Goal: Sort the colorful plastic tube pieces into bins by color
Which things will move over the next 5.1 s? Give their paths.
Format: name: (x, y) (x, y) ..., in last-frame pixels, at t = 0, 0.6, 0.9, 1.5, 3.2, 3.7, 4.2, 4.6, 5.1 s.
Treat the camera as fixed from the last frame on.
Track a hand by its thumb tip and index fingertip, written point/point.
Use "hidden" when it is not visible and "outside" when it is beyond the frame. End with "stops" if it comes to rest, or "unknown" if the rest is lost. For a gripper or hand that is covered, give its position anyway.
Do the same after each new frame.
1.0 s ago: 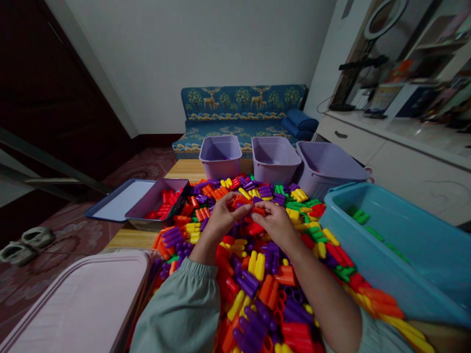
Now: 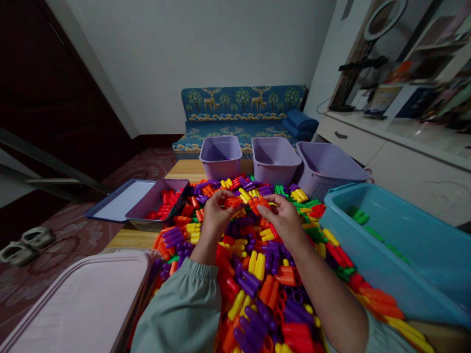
left hand: (244, 204)/(234, 198) (250, 202)/(245, 197) (248, 195)/(251, 190) (245, 212)/(243, 216) (228, 218)/(238, 210) (238, 211)/(242, 199) (246, 220)/(246, 198) (245, 222)/(247, 201) (233, 198)/(231, 199)
right hand: (257, 206)/(260, 202) (253, 209)/(257, 203) (252, 209)/(252, 198) (260, 205)/(263, 199) unknown

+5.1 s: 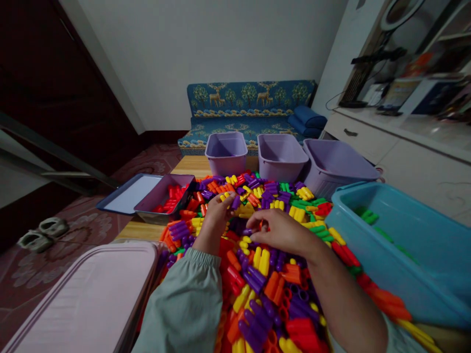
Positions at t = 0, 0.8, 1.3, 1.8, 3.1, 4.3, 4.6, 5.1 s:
bunch of yellow tube pieces: hidden (263, 200) (260, 200) (257, 201) (278, 189) hidden hidden hidden
purple tube piece: (235, 202) (248, 200) hidden hidden hidden hidden hidden hidden
left hand: (238, 194)/(236, 195) (248, 200)/(247, 192) (245, 191)/(247, 188) (248, 191)/(255, 187) (261, 223)/(251, 198) (242, 210)/(246, 207) stops
right hand: (253, 235)/(246, 228) (258, 200)/(259, 202) (258, 202)/(258, 201) (252, 208)/(254, 201) (278, 188)/(281, 194) (285, 156)/(292, 152) (265, 211)/(264, 205) (251, 264)/(240, 245)

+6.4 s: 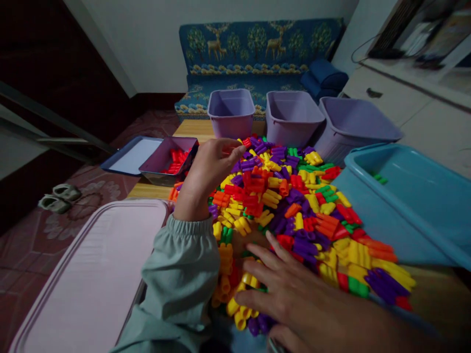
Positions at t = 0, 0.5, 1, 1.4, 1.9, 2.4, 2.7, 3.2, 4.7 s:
pile of colorful tube pieces: (272, 218) (270, 216) (269, 210) (268, 208) (273, 205) (272, 212) (273, 209) stops
purple tube piece: hidden hidden hidden hidden hidden hidden outside outside (235, 275)
left hand: (251, 147)/(245, 148) (252, 146)/(246, 148) (256, 146)/(249, 147) (256, 156)/(252, 154) (270, 168)/(270, 165) (279, 177)/(284, 177) (263, 277)/(272, 263) (263, 302)/(283, 266) (234, 279)/(244, 284)
right hand: (264, 323)/(237, 292) (246, 236)/(240, 224) (239, 268)/(221, 254) (263, 194)/(258, 189) (245, 320)/(235, 313) (271, 259)/(259, 253) (327, 327)/(308, 300) (293, 305)/(276, 272) unknown

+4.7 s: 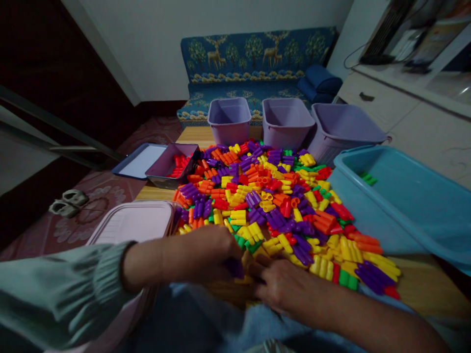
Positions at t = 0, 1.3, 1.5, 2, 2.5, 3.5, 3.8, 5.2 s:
left hand: (233, 268)/(242, 273) (231, 212)/(243, 192) (257, 222)/(273, 186) (263, 243)/(276, 203) (256, 243)/(273, 207) (255, 218)/(267, 188) (258, 177)/(261, 159) (243, 268)/(272, 240)

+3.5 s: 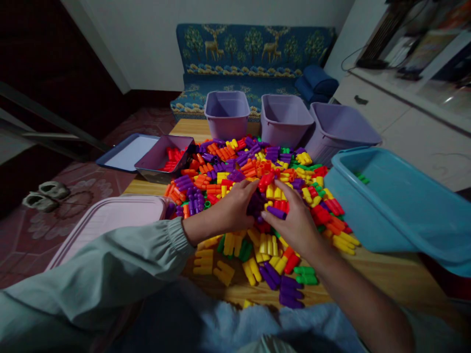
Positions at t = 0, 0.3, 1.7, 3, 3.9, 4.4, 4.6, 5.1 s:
left hand: (251, 215)/(264, 185) (256, 173)/(259, 155) (238, 266)/(268, 237) (258, 209)/(261, 166) (245, 179)/(256, 171) (249, 178)/(258, 170) (245, 178)/(255, 170) (251, 168)/(256, 157)
right hand: (265, 209)/(273, 180) (257, 166)/(267, 146) (283, 273)/(273, 237) (297, 212)/(313, 188) (220, 282)/(211, 272) unknown

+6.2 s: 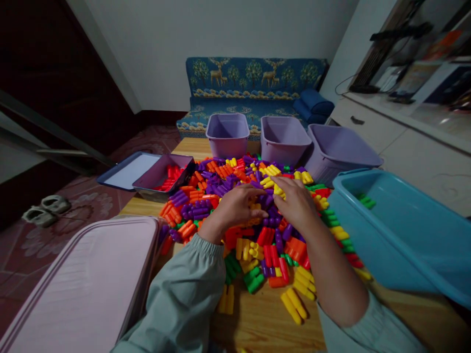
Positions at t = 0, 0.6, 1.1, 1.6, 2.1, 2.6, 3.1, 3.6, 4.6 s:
bunch of yellow tube pieces: (278, 189) (274, 191) (277, 193) (269, 188) (257, 188) (285, 180) (288, 149) (285, 140) hidden
yellow tube piece: (255, 207) (245, 196) (233, 184) (245, 182) (256, 185) hidden hidden hidden hidden
left hand: (266, 215)/(267, 193) (246, 204)/(255, 197) (246, 185)/(244, 178) (253, 185)/(249, 182) (261, 191)/(256, 200) (263, 220)/(261, 227) (254, 211)/(258, 194) (254, 215)/(255, 199) (271, 210)/(281, 184)
right hand: (278, 192)/(269, 176) (274, 191)/(265, 179) (268, 195)/(269, 174) (256, 189)/(260, 178) (249, 195)/(249, 174) (276, 176)/(277, 178) (291, 139)/(289, 145) (286, 125)/(292, 117) (273, 200)/(268, 186)

